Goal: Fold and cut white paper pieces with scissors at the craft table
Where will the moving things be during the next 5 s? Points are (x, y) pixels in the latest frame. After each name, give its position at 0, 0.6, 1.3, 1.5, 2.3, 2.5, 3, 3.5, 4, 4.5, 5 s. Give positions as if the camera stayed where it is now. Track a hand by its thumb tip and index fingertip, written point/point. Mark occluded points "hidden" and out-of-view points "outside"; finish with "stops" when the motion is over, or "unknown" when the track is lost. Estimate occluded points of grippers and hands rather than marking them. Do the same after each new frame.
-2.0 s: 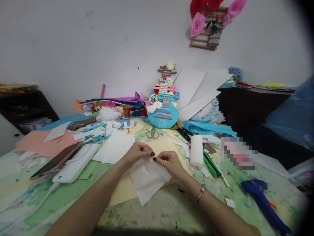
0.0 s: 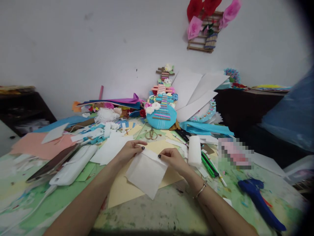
white tissue paper sheet: (148, 172) (147, 180) (148, 179) (148, 177) (142, 169) (140, 164) (138, 163) (136, 162) (136, 155) (140, 153) (145, 157)
gold-handled scissors: (151, 134) (151, 134) (151, 134) (151, 134) (151, 134) (151, 134) (149, 136) (154, 136) (168, 148) (168, 164) (169, 164)
left hand: (146, 147)/(146, 145) (152, 155)/(152, 159) (147, 151)/(147, 155) (146, 149)/(145, 153) (143, 154)/(143, 151) (141, 151)/(141, 149) (138, 149)/(139, 148) (140, 147)/(139, 145) (136, 145)/(138, 143) (137, 141)/(136, 139) (143, 148)/(142, 143)
right hand: (159, 157)/(159, 159) (158, 160)/(155, 163) (161, 161)/(160, 163) (161, 161)/(161, 163) (159, 156)/(156, 155) (162, 154)/(159, 150) (148, 134)/(150, 133) (149, 131)/(150, 132) (172, 136)/(162, 147) (170, 159)/(157, 171) (173, 161)/(159, 173)

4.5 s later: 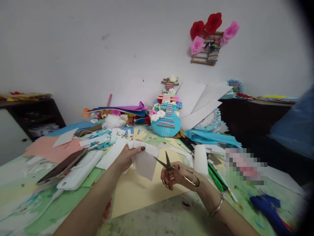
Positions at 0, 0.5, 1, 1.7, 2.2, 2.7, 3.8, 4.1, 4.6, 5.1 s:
white tissue paper sheet: (146, 161) (151, 165) (152, 165) (150, 172) (150, 172) (150, 171) (148, 169) (148, 166) (151, 168) (150, 168)
left hand: (144, 148)/(142, 146) (149, 155)/(148, 150) (152, 158)/(152, 153) (155, 163)/(155, 159) (156, 164)/(154, 158) (155, 164)/(153, 157) (153, 162)/(151, 154) (149, 156)/(147, 150) (150, 158)/(149, 151) (149, 158)/(149, 150)
right hand: (177, 167)/(164, 180) (180, 169)/(165, 181) (178, 170)/(161, 179) (176, 171)/(160, 181) (176, 169)/(163, 179) (176, 169)/(164, 181) (171, 172)/(165, 181) (172, 168)/(166, 181) (171, 172)/(163, 172) (171, 173)/(165, 173)

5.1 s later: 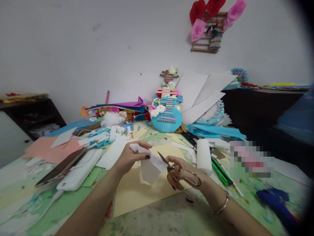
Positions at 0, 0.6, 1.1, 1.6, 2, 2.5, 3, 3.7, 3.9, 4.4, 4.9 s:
white tissue paper sheet: (151, 166) (153, 168) (154, 169) (154, 169) (154, 166) (156, 169) (157, 172) (156, 168) (157, 169) (157, 173) (158, 173)
left hand: (150, 156)/(149, 148) (153, 160)/(152, 151) (154, 160)/(153, 151) (154, 159)/(153, 152) (148, 148)/(148, 150) (153, 158)/(152, 156) (156, 163)/(154, 159) (151, 156)/(150, 155) (152, 157)/(151, 157) (155, 162)/(154, 162) (154, 162)/(153, 162)

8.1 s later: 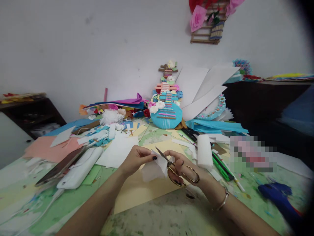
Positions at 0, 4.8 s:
white tissue paper sheet: (154, 168) (156, 154)
gold-handled scissors: (175, 168) (187, 160)
left hand: (156, 156)/(157, 160) (152, 167)/(153, 170)
right hand: (177, 162)/(163, 161) (176, 160)/(172, 152)

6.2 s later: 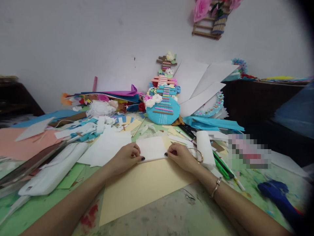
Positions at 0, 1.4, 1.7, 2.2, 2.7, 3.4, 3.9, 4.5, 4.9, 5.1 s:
left hand: (143, 157)/(139, 162) (143, 159)/(137, 163) (141, 159)/(136, 162) (140, 159)/(137, 159) (143, 161)/(153, 162) (143, 159)/(147, 152) stops

